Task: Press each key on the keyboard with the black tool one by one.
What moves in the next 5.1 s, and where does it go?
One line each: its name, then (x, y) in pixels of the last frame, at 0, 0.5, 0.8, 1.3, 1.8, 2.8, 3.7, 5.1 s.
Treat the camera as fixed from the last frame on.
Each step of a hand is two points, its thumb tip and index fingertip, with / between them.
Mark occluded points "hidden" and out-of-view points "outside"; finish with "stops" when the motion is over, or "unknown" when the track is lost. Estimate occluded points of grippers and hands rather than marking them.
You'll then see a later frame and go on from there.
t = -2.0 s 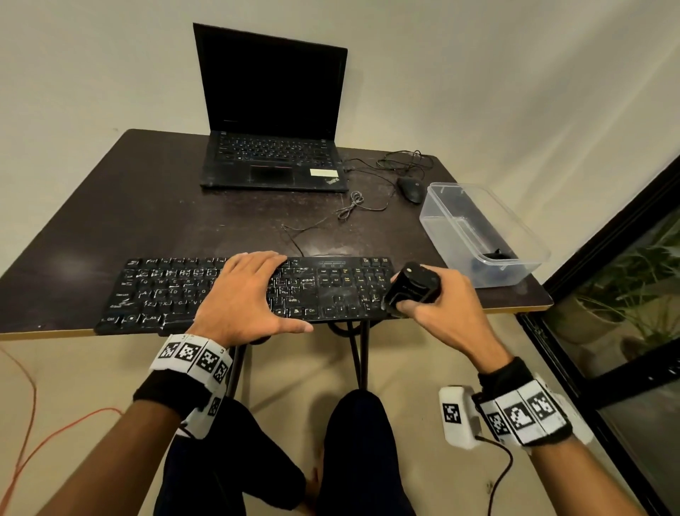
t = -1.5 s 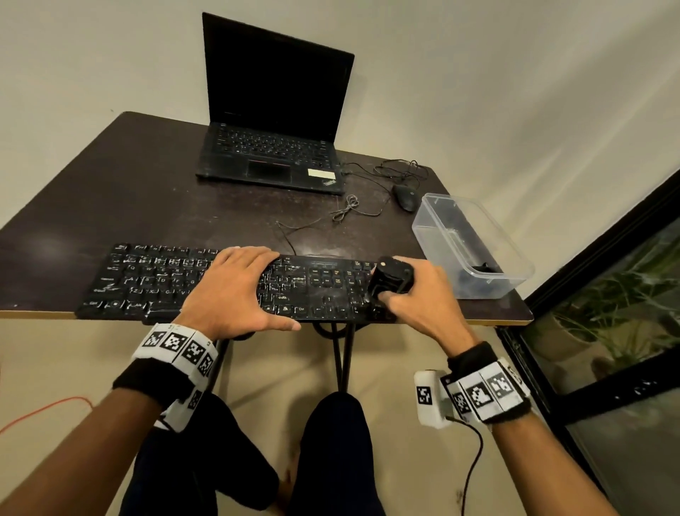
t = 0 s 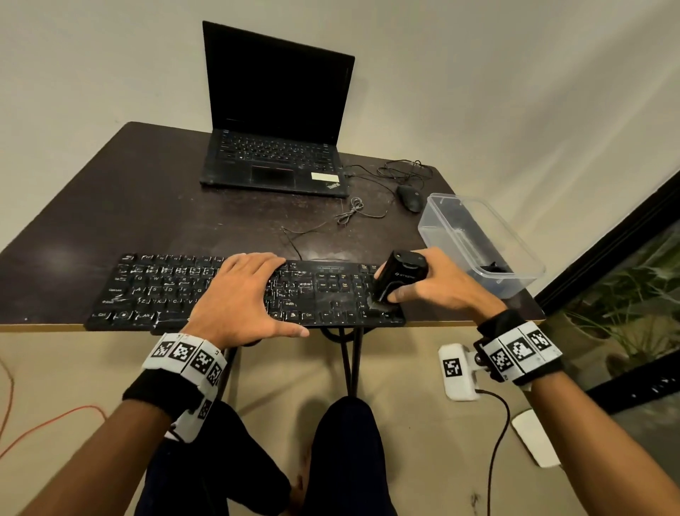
black handheld tool: (398, 275) (408, 267) (413, 269) (412, 274) (415, 278) (409, 290) (381, 290) (374, 256)
right hand: (393, 300)/(382, 278) (396, 286)/(402, 272) (401, 284)/(412, 279) (398, 293)/(404, 280) (402, 296)/(410, 287) (398, 313)/(402, 302) (379, 311)/(377, 299) (365, 282)/(367, 266)

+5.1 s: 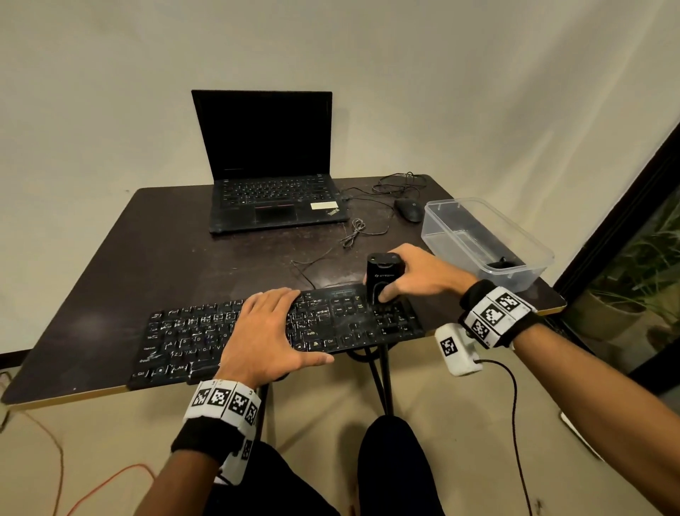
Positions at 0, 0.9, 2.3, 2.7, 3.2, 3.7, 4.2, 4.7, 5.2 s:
black handheld tool: (382, 275) (403, 265) (418, 306) (399, 310) (378, 288) (363, 287) (352, 299) (362, 284) (358, 272)
right hand: (378, 301)/(378, 285) (400, 287)/(396, 271) (413, 328)/(416, 314) (391, 331)/(388, 313) (372, 310)/(377, 299) (359, 305)/(364, 297) (351, 321)/(350, 307) (359, 304)/(361, 291) (354, 292)/(354, 278)

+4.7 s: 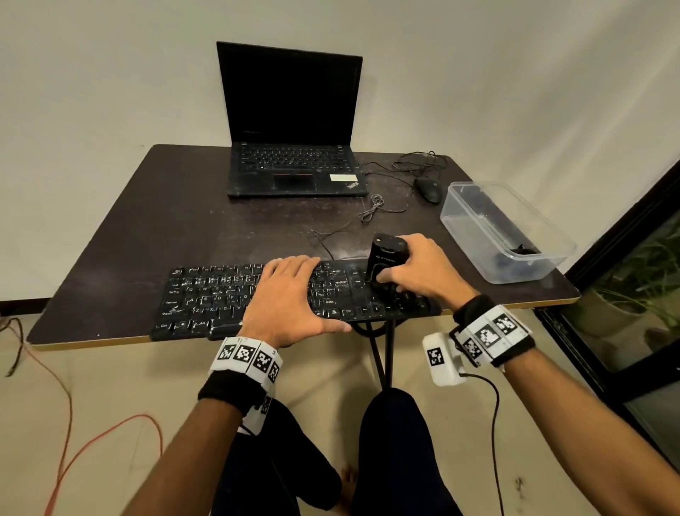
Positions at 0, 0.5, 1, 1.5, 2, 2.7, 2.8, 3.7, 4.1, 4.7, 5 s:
black handheld tool: (386, 257) (381, 245) (365, 241) (371, 253) (370, 263) (376, 274) (371, 282) (402, 277) (405, 285) (405, 275) (408, 276)
black wired keyboard: (296, 295) (297, 295) (299, 295) (300, 296) (301, 297) (300, 295) (300, 294) (300, 294) (301, 294) (314, 293) (321, 294)
left hand: (351, 327)/(319, 260) (352, 327)/(318, 261) (351, 328)/(318, 260) (352, 328)/(318, 262) (352, 328)/(319, 262) (351, 329)/(318, 261) (351, 328)/(319, 262) (352, 328)/(319, 262) (352, 328)/(319, 262) (363, 326)/(332, 256) (369, 327)/(338, 258)
right hand: (380, 277)/(384, 265) (376, 265)/(376, 251) (361, 263)/(361, 248) (369, 274)/(372, 261) (367, 286)/(366, 271) (374, 298)/(372, 284) (370, 303)/(367, 288) (396, 302)/(395, 288) (399, 308)/(397, 292) (401, 296)/(397, 280) (403, 298)/(398, 283)

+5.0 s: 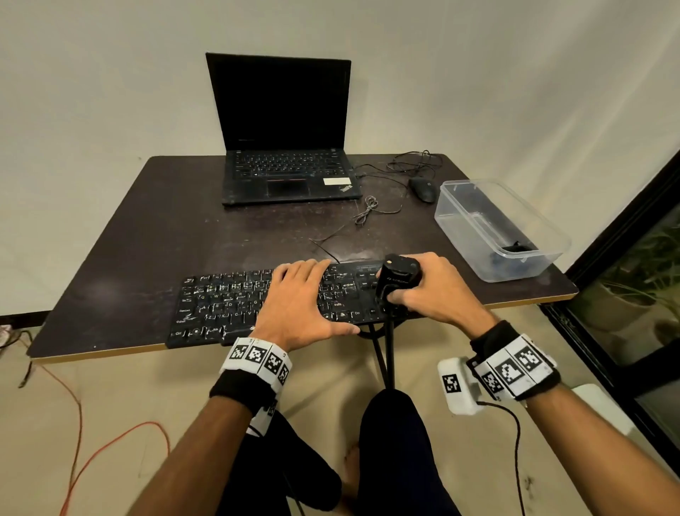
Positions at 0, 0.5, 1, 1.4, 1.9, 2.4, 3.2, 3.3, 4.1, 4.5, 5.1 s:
black handheld tool: (396, 278) (389, 264) (385, 261) (376, 249) (363, 246) (371, 244) (364, 240) (358, 245) (358, 242) (350, 245) (343, 242)
black wired keyboard: (312, 298) (319, 298) (328, 297) stops
left hand: (360, 330)/(328, 262) (363, 329)/(335, 261) (371, 329)/(338, 258) (291, 346)/(266, 263) (293, 343)/(265, 270) (306, 341)/(276, 269) stops
right hand: (392, 299)/(387, 284) (383, 285)/(382, 270) (380, 283)/(380, 270) (368, 269)/(375, 261) (355, 265)/(360, 255) (365, 261)/(369, 253) (357, 259)/(360, 250) (353, 265)/(356, 254) (350, 262)/(353, 251) (347, 264)/(348, 252) (336, 262)/(336, 248)

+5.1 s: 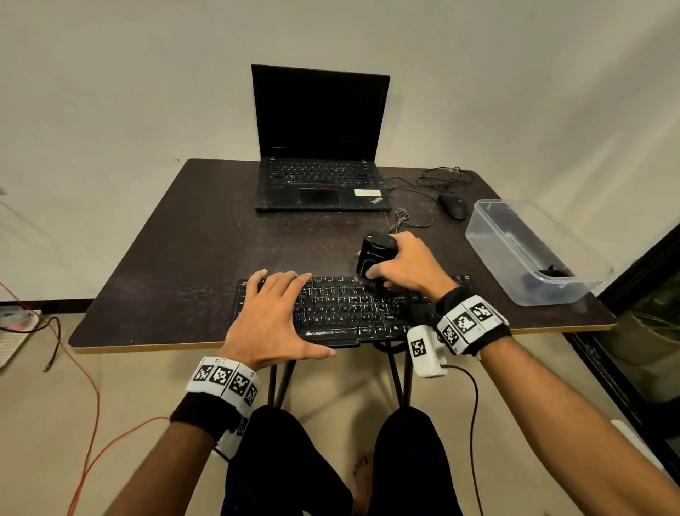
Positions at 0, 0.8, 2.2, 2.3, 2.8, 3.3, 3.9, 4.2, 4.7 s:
black handheld tool: (375, 255) (361, 253) (340, 252) (325, 261) (313, 259) (304, 257) (296, 251) (283, 257) (271, 258)
left hand: (335, 353)/(308, 278) (335, 353)/(308, 279) (288, 353)/(263, 266) (289, 353)/(262, 266) (289, 350)/(251, 270) (293, 349)/(246, 273) (291, 343)/(234, 303) (289, 342)/(233, 304) (290, 344)/(231, 310)
right hand: (367, 275)/(368, 261) (357, 271)/(360, 260) (333, 270)/(336, 258) (323, 277)/(327, 263) (309, 278)/(314, 264) (301, 277)/(308, 263) (291, 272)/(298, 260) (280, 276)/(287, 264) (267, 280)/(272, 267)

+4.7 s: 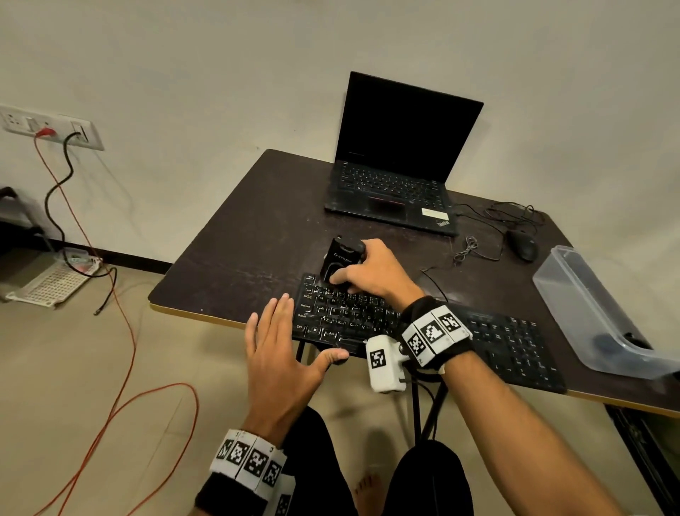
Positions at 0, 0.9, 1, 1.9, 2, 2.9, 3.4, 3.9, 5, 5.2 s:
black handheld tool: (341, 260) (317, 255) (321, 248) (324, 247) (319, 253) (327, 251) (341, 256) (344, 264) (378, 273) (389, 272)
right hand: (333, 280)/(340, 269) (309, 273)/(316, 264) (312, 268)/(319, 260) (316, 266)/(321, 258) (316, 269)/(321, 259) (321, 269)/(326, 258) (337, 270)/(340, 261) (340, 281)/(344, 269) (373, 288)/(378, 276) (385, 288)/(388, 276)

